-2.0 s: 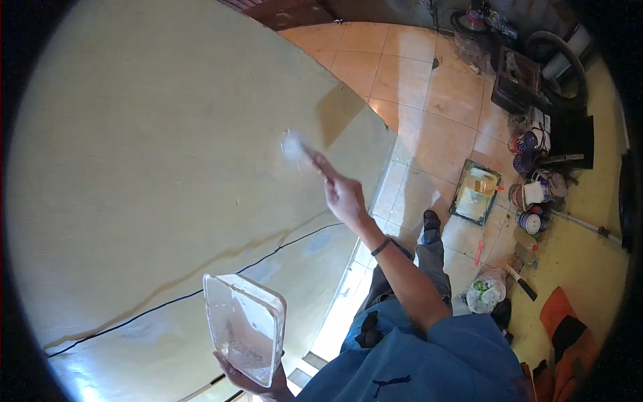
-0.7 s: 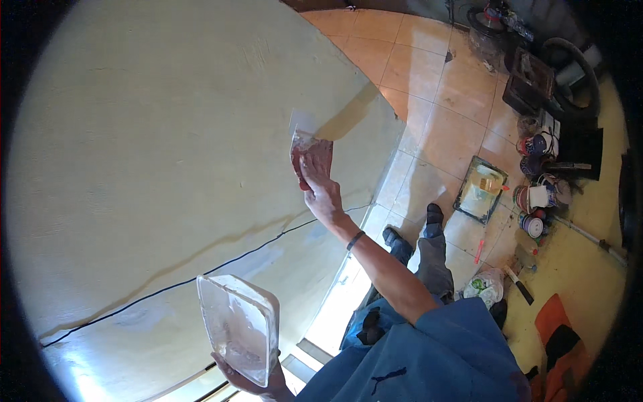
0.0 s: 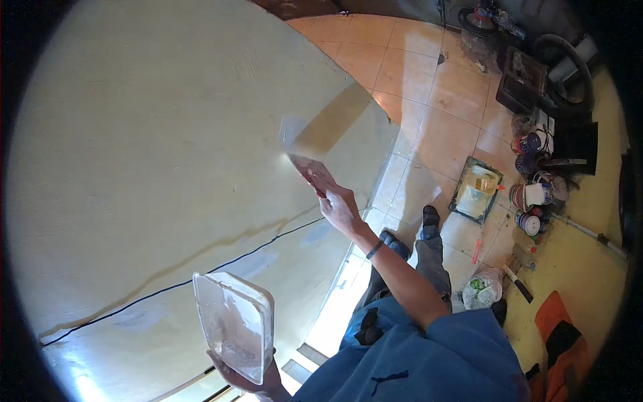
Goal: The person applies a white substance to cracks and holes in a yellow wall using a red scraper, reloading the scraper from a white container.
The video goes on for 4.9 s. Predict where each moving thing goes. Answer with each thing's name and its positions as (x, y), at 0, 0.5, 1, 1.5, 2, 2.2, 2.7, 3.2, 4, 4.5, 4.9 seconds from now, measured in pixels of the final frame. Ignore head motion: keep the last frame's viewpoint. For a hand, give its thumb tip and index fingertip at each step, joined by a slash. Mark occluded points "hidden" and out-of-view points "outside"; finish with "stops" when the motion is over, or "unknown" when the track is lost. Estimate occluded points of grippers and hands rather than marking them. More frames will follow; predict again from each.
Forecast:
red scraper: (311, 173) (306, 176) (310, 174) (303, 163) (309, 153) (316, 153) (312, 168) (313, 154) (310, 165) (303, 143) (322, 159)
white plastic container: (236, 327) (237, 329) (237, 330) (239, 332) (233, 331) (231, 331) (224, 331) (224, 331) (222, 326) (226, 334) (223, 331)
right hand: (320, 196)/(311, 176) (307, 196)/(298, 174) (320, 188)/(317, 182) (313, 186)/(300, 164) (325, 171)/(313, 152) (329, 168)/(318, 149) (326, 182)/(312, 167) (308, 175)/(306, 169) (316, 171)/(314, 157) (297, 158)/(300, 156) (328, 149)/(328, 157)

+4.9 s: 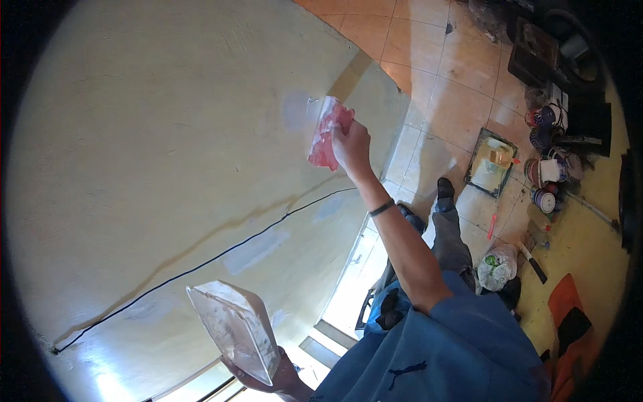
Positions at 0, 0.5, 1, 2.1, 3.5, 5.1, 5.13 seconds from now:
red scraper: (329, 134) (333, 140) (301, 115) (316, 123) (321, 133) (313, 135) (315, 137)
right hand: (334, 122)/(335, 131) (340, 124)/(337, 130) (292, 132)/(300, 123) (314, 134)/(315, 109) (329, 149)/(323, 129) (326, 149)/(306, 133) (328, 154)/(307, 141)

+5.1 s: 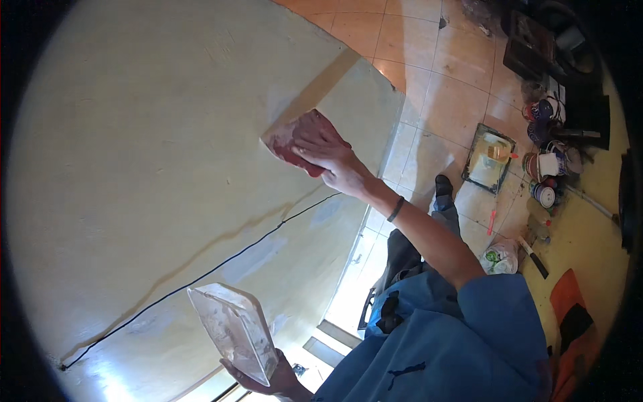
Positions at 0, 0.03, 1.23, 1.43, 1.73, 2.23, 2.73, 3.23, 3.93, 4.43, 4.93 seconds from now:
red scraper: (304, 142) (307, 144) (407, 185) (474, 206) (484, 243) (462, 242) (440, 231) (418, 234) (409, 226) (394, 209) (411, 204)
white plastic container: (234, 332) (234, 332) (251, 317) (262, 311) (279, 312) (282, 320) (281, 328) (281, 344) (278, 340) (296, 359) (310, 370)
left hand: (262, 345)/(223, 359) (262, 345)/(224, 360) (251, 347)/(236, 332) (250, 343)/(249, 321) (257, 339)/(266, 318) (266, 345)/(274, 328) (273, 351)/(278, 334) (277, 364)/(278, 346) (279, 364)/(280, 346) (300, 388)/(298, 372) (314, 396)/(310, 384)
right hand: (319, 155)/(298, 141) (320, 160)/(299, 148) (420, 177)/(417, 167) (488, 204)/(483, 189) (500, 252)/(499, 231) (475, 250)/(477, 231) (457, 238)/(456, 216) (409, 224)/(400, 202) (390, 216)/(380, 199) (401, 207)/(394, 196) (409, 202)/(407, 190)

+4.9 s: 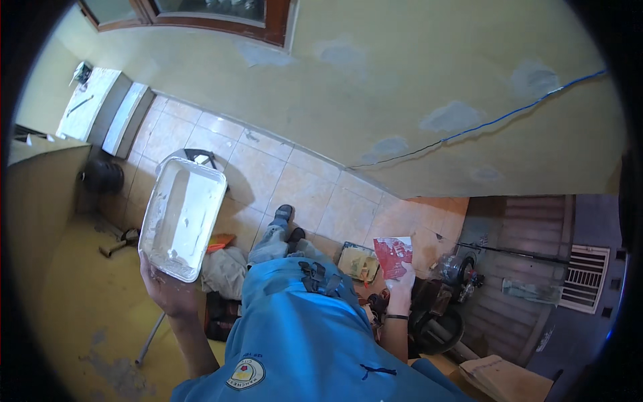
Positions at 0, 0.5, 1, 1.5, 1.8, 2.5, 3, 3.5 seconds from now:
red scraper: (394, 257) (391, 238) (370, 219) (384, 209) (378, 210) (383, 228) (367, 214) (362, 181)
white plastic container: (183, 218) (165, 239) (162, 241) (156, 245) (155, 248) (153, 237) (170, 183) (205, 107)
left hand: (141, 258)/(151, 231) (137, 284)/(141, 256) (135, 289)/(138, 257) (135, 299)/(136, 269) (132, 306)/(132, 270) (126, 298)/(126, 257) (111, 219)/(133, 188) (138, 76)/(174, 77)
right hand: (403, 260)/(400, 251) (402, 244)/(398, 233) (384, 224)/(379, 214) (398, 214)/(392, 198) (392, 215)/(386, 201) (397, 236)/(394, 219) (381, 222)/(380, 208) (370, 193)/(376, 189)

